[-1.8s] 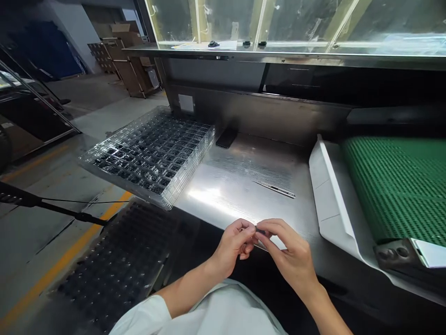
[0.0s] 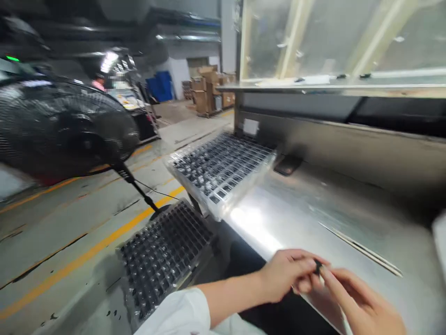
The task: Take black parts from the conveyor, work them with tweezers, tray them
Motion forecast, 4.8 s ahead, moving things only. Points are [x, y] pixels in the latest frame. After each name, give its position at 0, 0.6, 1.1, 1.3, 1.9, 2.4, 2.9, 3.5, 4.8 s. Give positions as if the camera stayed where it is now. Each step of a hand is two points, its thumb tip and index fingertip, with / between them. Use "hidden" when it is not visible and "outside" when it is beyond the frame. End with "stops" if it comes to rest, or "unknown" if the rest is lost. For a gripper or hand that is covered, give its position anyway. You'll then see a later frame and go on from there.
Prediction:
slim metal tweezers: [362, 249] [335, 237] [313, 249] [307, 251] [308, 251] [318, 251] [318, 257] [323, 252] [329, 256]
small black plastic part: [318, 267] [292, 237] [298, 240] [299, 241] [300, 242] [301, 243] hidden hidden hidden
left hand: [318, 262]/[327, 264] [297, 238]/[299, 234] [301, 240]/[301, 235] [301, 240]/[301, 237] [303, 242]/[303, 240] [303, 242]/[304, 238] [302, 236]/[292, 233] [313, 233]/[301, 230] [320, 244]/[309, 242]
right hand: [317, 273]/[317, 279] [336, 237]/[337, 241] [313, 250]/[318, 262] [308, 251]/[318, 267] [308, 251]/[316, 265] [317, 250]/[320, 263] [312, 255]/[310, 250] [311, 250]/[306, 243] [316, 252]/[313, 255]

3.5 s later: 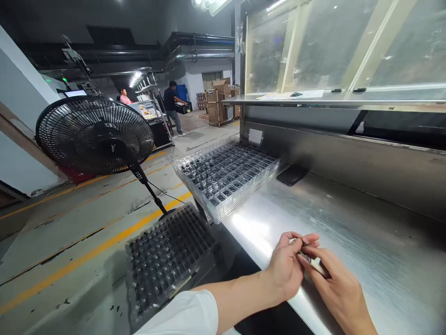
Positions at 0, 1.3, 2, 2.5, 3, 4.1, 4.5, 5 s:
small black plastic part: hidden [305, 255] [304, 254] [301, 251] [297, 247] stops
left hand: [305, 241]/[297, 239] [310, 251]/[304, 251] [306, 250]/[308, 254] [303, 247]/[303, 249] [300, 244]/[300, 245] stops
right hand: [304, 259]/[301, 252] [310, 262]/[308, 265] [306, 260]/[306, 268] [312, 258]/[312, 263] [311, 258]/[310, 267] [308, 259]/[313, 272] [307, 260]/[313, 273] [316, 259]/[321, 272]

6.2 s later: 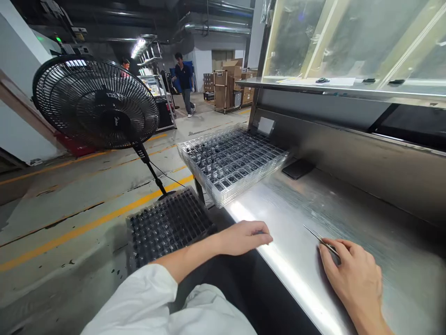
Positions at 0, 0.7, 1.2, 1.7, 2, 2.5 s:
slim metal tweezers: [325, 244] [324, 241] [322, 240] [330, 241] [346, 255] [346, 255]
left hand: [273, 240]/[265, 244] [208, 144]/[209, 142] [205, 127]/[209, 125] [278, 174]/[283, 175] [292, 234]/[295, 233] [296, 192]/[302, 177]
right hand: [322, 244]/[321, 242] [322, 244]/[321, 243] [321, 243]/[321, 241] [330, 246]/[324, 240] [349, 283]/[345, 275] outside/[366, 326]

